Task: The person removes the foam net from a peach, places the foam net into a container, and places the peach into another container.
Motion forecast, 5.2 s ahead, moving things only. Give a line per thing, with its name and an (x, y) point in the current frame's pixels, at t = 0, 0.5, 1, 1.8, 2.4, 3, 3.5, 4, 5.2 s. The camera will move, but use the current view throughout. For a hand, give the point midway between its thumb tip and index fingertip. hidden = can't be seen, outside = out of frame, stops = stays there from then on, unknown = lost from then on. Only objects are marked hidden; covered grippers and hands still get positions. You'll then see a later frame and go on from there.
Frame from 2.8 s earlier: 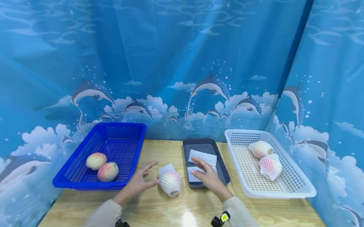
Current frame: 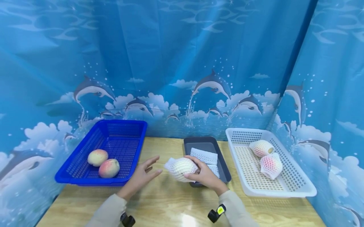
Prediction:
pale yellow-pink peach: (184, 170) (188, 169) (187, 170) (186, 170) (183, 167) (179, 169) (174, 171) (172, 169) (163, 167)
white foam net: (182, 169) (185, 168) (185, 170) (185, 170) (184, 166) (182, 170) (179, 171) (180, 170) (191, 165)
left hand: (160, 163) (163, 159) (167, 166) (171, 168) (174, 165) (174, 171) (172, 173) (170, 170) (163, 167)
right hand: (184, 165) (187, 164) (187, 166) (188, 165) (190, 161) (187, 166) (185, 167) (188, 166) (200, 162)

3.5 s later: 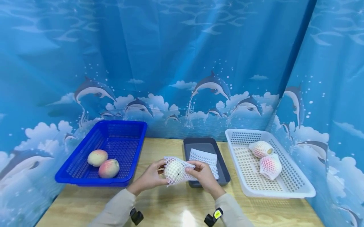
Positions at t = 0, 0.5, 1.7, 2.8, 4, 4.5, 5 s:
pale yellow-pink peach: (174, 171) (172, 169) (163, 167) (143, 157) (120, 149) (123, 152) (125, 156)
white foam net: (179, 171) (180, 170) (190, 166) (202, 160) (202, 165) stops
left hand: (172, 173) (169, 170) (163, 167) (143, 157) (119, 145) (124, 149) (124, 153)
right hand: (185, 167) (187, 167) (199, 162) (212, 158) (210, 163) stops

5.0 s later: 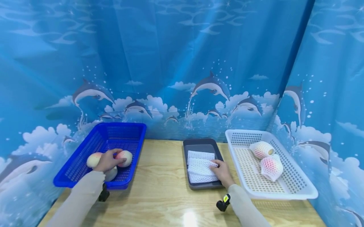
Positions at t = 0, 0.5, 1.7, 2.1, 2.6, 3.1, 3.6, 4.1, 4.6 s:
left hand: (123, 156) (122, 155) (123, 156) (122, 155) (123, 149) (135, 147) (149, 151) (160, 159) (164, 169)

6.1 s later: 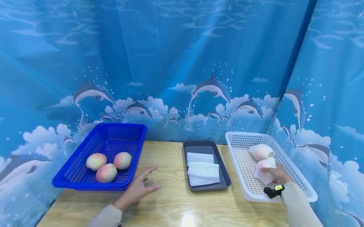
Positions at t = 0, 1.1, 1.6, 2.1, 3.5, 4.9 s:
pink-red peach: (266, 170) (262, 155) (244, 147) (214, 154) (174, 180) (170, 181)
white foam net: (266, 171) (262, 154) (244, 147) (214, 154) (174, 180) (170, 180)
left hand: (158, 176) (159, 167) (158, 162) (159, 157) (168, 176) (163, 178)
right hand: (266, 166) (263, 150) (247, 143) (216, 150) (175, 175) (173, 180)

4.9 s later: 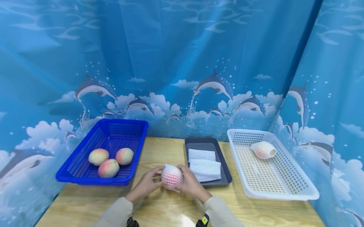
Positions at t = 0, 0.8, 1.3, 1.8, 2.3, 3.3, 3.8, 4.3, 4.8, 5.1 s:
left hand: (165, 175) (163, 174) (162, 169) (158, 166) (156, 169) (156, 168) (160, 166) (162, 169) stops
right hand: (174, 177) (176, 175) (179, 172) (191, 169) (204, 170) (209, 170) (187, 171) (174, 174) (170, 175) (170, 174)

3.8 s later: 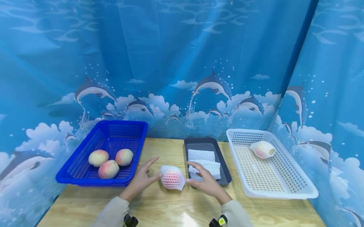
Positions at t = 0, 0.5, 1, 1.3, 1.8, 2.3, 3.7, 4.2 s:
pink-red peach: (172, 178) (171, 177) (169, 176) (170, 175) (171, 174) (177, 171) (181, 175) (181, 175)
white foam net: (172, 178) (170, 176) (169, 174) (169, 174) (171, 174) (175, 170) (179, 174) (180, 174)
left hand: (159, 166) (161, 169) (160, 170) (160, 171) (162, 170) (161, 163) (167, 173) (168, 174)
right hand: (186, 171) (173, 174) (170, 175) (170, 175) (171, 174) (176, 171) (179, 173) (180, 172)

